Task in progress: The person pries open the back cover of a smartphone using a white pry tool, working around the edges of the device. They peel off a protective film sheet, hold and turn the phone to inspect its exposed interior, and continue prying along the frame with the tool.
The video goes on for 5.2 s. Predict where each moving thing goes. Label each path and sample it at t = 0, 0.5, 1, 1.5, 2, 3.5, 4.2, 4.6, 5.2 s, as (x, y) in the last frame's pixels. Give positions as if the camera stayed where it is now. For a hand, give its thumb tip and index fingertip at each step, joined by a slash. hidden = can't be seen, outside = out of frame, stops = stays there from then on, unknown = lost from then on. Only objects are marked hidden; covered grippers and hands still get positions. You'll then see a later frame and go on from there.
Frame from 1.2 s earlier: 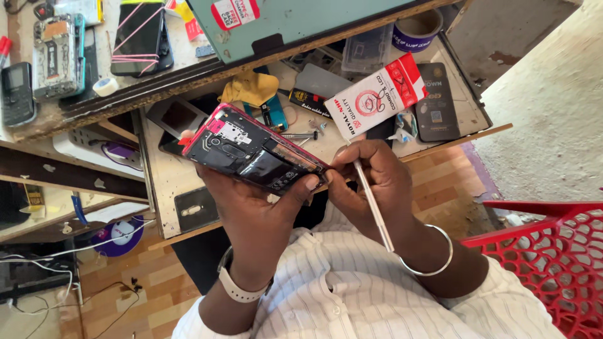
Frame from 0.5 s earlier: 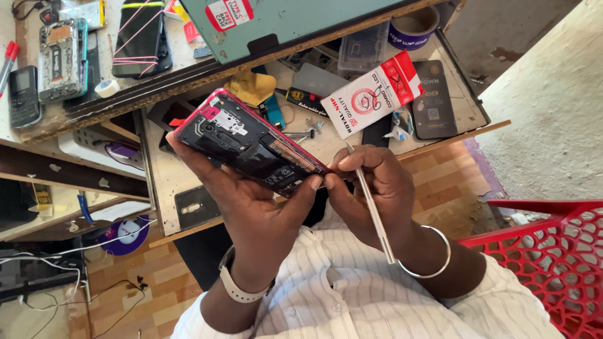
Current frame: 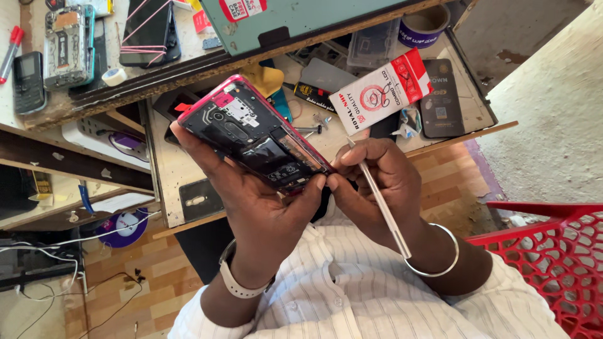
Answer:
red smartphone with exposed interior: (253, 137) (253, 139) (257, 137) (262, 138) (264, 135) (304, 255) (297, 277) (289, 284) (291, 283)
silver-white pen-shaped pry tool: (381, 202) (383, 196) (385, 189) (383, 191) (391, 176) (385, 261) (349, 255) (331, 262) (331, 250)
left hand: (316, 179)/(180, 135) (317, 178)/(179, 132) (316, 178)/(185, 125) (318, 180)/(192, 122) (306, 172)/(191, 121) (295, 225)/(294, 226) (286, 249)/(289, 216) (276, 251)/(284, 224) (278, 252)/(279, 224)
right hand: (334, 182)/(349, 157) (333, 185)/(345, 158) (331, 186)/(344, 158) (331, 187)/(343, 159) (338, 171)/(342, 149) (341, 227)/(336, 210) (311, 244)/(310, 233) (301, 252)/(304, 244) (300, 249)/(308, 242)

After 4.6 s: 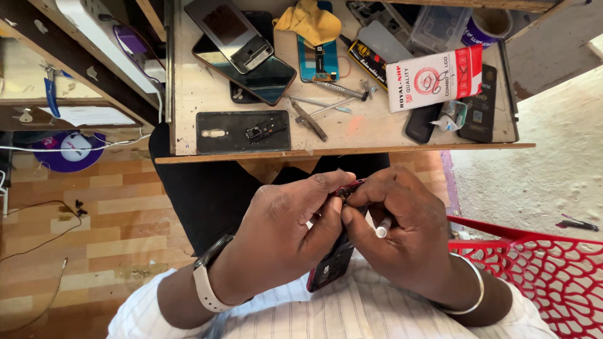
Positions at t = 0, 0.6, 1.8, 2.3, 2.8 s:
red smartphone with exposed interior: (337, 240) (340, 239) (344, 236) stops
silver-white pen-shaped pry tool: (383, 227) (385, 215) (379, 229) (387, 215) (376, 209)

